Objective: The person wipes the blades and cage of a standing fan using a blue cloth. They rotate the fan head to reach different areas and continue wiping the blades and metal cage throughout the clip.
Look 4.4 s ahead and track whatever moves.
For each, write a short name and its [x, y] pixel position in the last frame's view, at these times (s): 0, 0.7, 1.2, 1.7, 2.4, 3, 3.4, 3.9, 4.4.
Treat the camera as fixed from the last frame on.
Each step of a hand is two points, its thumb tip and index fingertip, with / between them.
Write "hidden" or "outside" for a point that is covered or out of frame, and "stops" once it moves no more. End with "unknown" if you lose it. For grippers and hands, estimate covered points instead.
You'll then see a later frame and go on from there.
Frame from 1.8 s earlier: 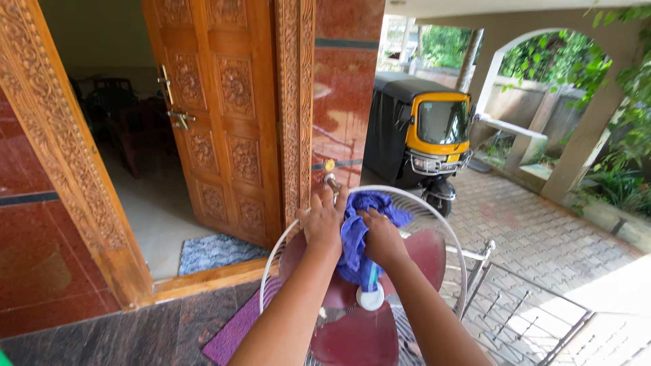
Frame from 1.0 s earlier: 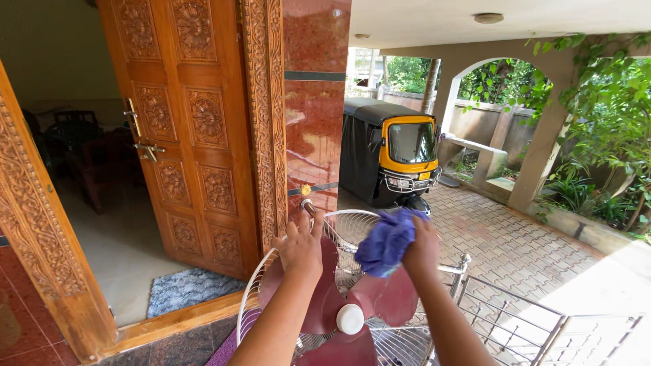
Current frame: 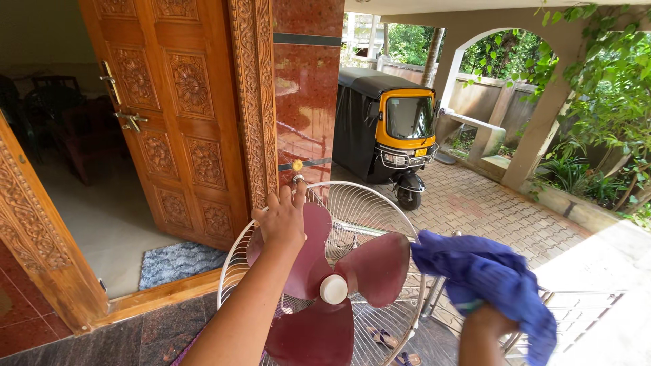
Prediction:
blue cloth: [486, 280] [376, 291] [368, 271] [336, 322] [349, 334] [375, 264] [362, 265] [391, 272] [365, 291]
left hand: [302, 238]/[299, 182] [306, 235]/[301, 180] [300, 233]/[295, 179] [298, 233]/[290, 182] [293, 234]/[289, 182] [290, 225]/[294, 186] [289, 227]/[292, 184] [292, 235]/[289, 189] [293, 234]/[289, 185]
right hand: [553, 295]/[540, 276] [374, 295]/[385, 279] [370, 282]/[384, 254] [336, 342]/[323, 314] [340, 336]/[345, 313] [374, 264]/[383, 245] [368, 261]/[369, 242] [401, 268]/[409, 261] [371, 292]/[378, 270]

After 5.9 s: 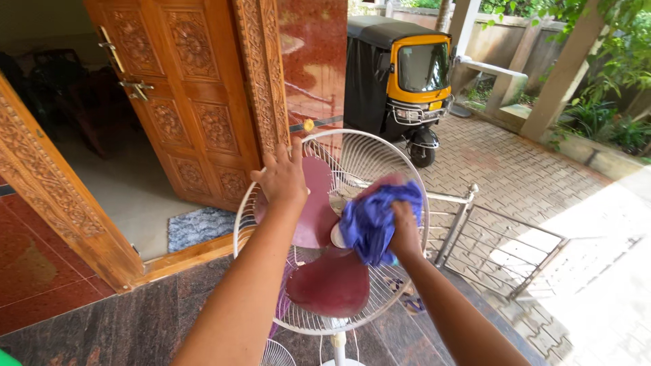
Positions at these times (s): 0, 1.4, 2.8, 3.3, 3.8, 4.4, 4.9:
blue cloth: [376, 222] [352, 211] [331, 216] [331, 208] [367, 211] [349, 205] [338, 212]
standing fan with maroon blades: [336, 232] [346, 236] [350, 239] [355, 241] [351, 248] stops
left hand: [304, 188]/[294, 137] [309, 182]/[300, 145] [305, 184]/[302, 147] [310, 184]/[305, 153] [325, 196]/[291, 148] [316, 187]/[300, 159] [315, 192]/[302, 159]
right hand: [385, 216]/[391, 197] [336, 233]/[336, 206] [342, 220]/[332, 186] [351, 193]/[336, 169] [380, 200]/[410, 177] [374, 199]/[365, 166] [362, 200]/[351, 172]

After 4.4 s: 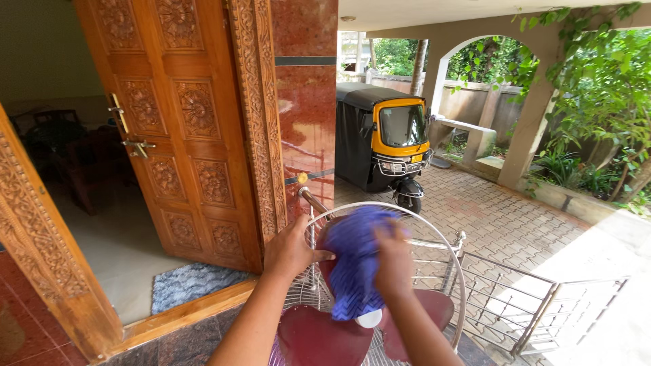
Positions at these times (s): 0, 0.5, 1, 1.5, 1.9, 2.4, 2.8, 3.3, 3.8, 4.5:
blue cloth: [358, 260] [348, 268] [349, 262] [357, 273] [359, 282] [380, 269] [338, 289] [328, 305] [330, 287] [338, 290]
standing fan with maroon blades: [366, 305] [365, 302] [365, 299] [365, 292] [365, 294] [362, 291] [356, 290] [353, 290] [357, 287] [361, 292]
left hand: [327, 244]/[310, 217] [325, 249]/[312, 218] [327, 250]/[309, 214] [327, 247]/[307, 215] [332, 246]/[306, 205] [328, 246]/[305, 211] [320, 245]/[302, 208] [315, 248]/[295, 215] [305, 247]/[294, 217] [314, 257]/[296, 218]
right hand: [381, 254]/[371, 223] [370, 256]/[358, 228] [368, 230]/[366, 209] [380, 265]/[369, 237] [383, 275]/[367, 252] [401, 263]/[396, 237] [359, 292]/[340, 266] [339, 302]/[327, 278] [353, 269]/[340, 246] [362, 274]/[343, 252]

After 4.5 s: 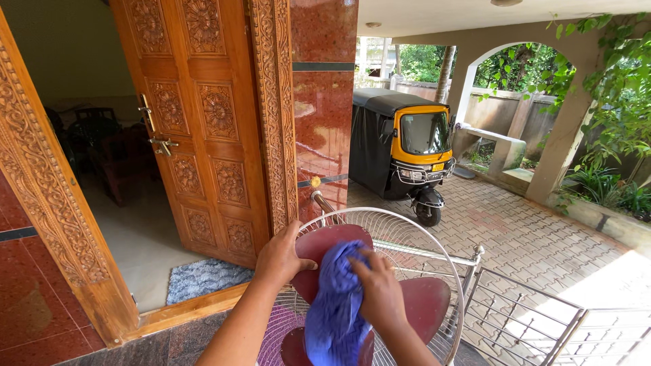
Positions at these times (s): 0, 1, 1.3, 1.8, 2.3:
blue cloth: [338, 303] [374, 292] [340, 325] [398, 341] [399, 355]
left hand: [316, 267]/[300, 227] [321, 264]/[306, 228] [321, 264]/[305, 229] [324, 263]/[306, 231] [328, 263]/[304, 223]
right hand: [363, 288]/[345, 265] [406, 284]/[403, 253] [361, 312]/[345, 286] [418, 321]/[428, 281] [415, 337]/[444, 303]

